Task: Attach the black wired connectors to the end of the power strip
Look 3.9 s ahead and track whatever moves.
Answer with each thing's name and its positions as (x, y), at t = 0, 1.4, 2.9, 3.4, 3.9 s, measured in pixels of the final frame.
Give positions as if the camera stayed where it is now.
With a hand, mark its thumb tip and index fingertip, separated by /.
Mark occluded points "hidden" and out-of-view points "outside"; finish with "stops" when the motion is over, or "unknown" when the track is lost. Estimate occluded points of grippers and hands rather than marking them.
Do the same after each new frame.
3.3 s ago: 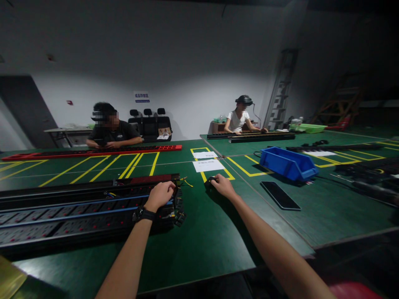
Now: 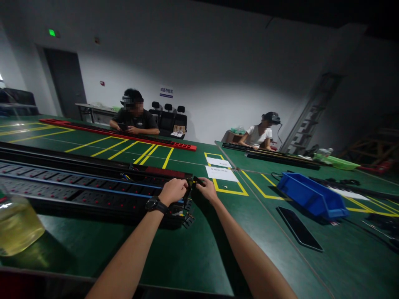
black wired connector: (188, 220) (188, 220) (195, 224) (225, 195) (222, 200)
right hand: (196, 184)/(197, 180) (195, 207)/(193, 206) (197, 214)/(194, 215) (226, 191)/(227, 197) (226, 196)/(228, 201)

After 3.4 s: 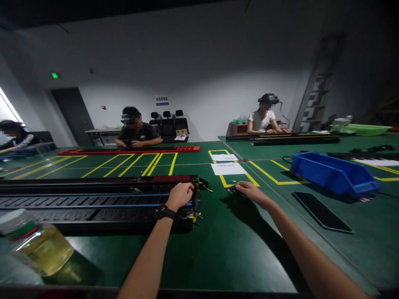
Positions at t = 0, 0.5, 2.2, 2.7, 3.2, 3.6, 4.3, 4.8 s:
black wired connector: (232, 190) (232, 195) (233, 197) (232, 196) (231, 196) (232, 197) (235, 199) (235, 199)
right hand: (233, 186)/(236, 192) (236, 190)/(238, 195) (236, 192)/(237, 193) (235, 192)/(237, 193) (235, 192)/(237, 193) (218, 197)/(216, 195) (200, 218)/(194, 217) (201, 216)/(190, 210)

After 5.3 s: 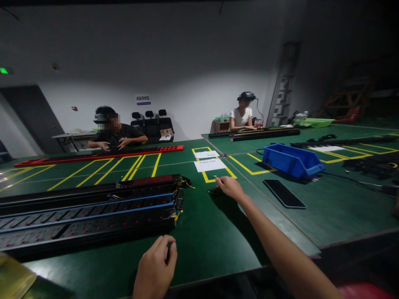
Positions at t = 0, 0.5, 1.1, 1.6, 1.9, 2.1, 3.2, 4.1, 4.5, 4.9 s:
black wired connector: hidden hidden hidden (213, 189) (212, 190) (212, 191) (227, 190) (223, 194) stops
black wired connector: (180, 202) (180, 202) (207, 183) (214, 184) (213, 186) (213, 187) (230, 187) (226, 190) stops
right hand: (216, 178)/(218, 187) (196, 191)/(192, 186) (203, 183)/(204, 183) (212, 183)/(211, 180) (214, 187)/(213, 184) (214, 187)/(213, 184) (229, 187)/(226, 183) (192, 186)/(190, 185) (174, 197)/(176, 198) (175, 200)/(177, 199)

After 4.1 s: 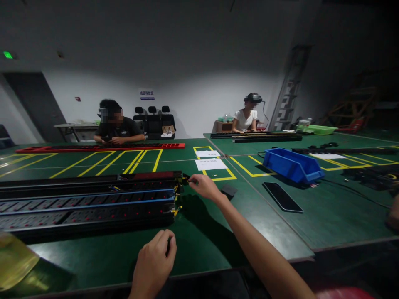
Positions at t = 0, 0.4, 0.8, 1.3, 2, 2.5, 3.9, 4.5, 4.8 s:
right hand: (192, 183)/(190, 182) (175, 192)/(175, 194) (175, 195)/(177, 194) (177, 178)/(178, 182) (234, 182)/(234, 187) (175, 185)/(175, 186) (232, 178)/(231, 172) (226, 180)/(228, 176) (226, 183)/(230, 179)

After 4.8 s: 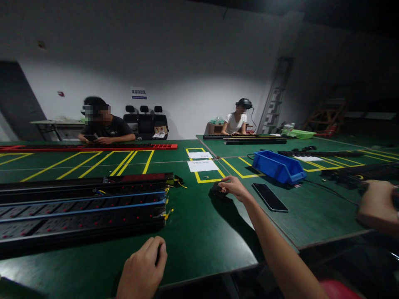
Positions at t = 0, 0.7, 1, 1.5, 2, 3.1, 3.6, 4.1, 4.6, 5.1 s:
black wired connector: (178, 180) (178, 180) (178, 180) hidden hidden (181, 182) (201, 178) stops
right hand: (218, 185)/(221, 181) (223, 190)/(223, 186) (200, 183)/(199, 183) (165, 186)/(166, 187) (168, 185)/(168, 186) (185, 180)/(185, 181) (207, 180)/(205, 178) (198, 178)/(198, 177) (176, 189)/(177, 192) (211, 177)/(212, 182)

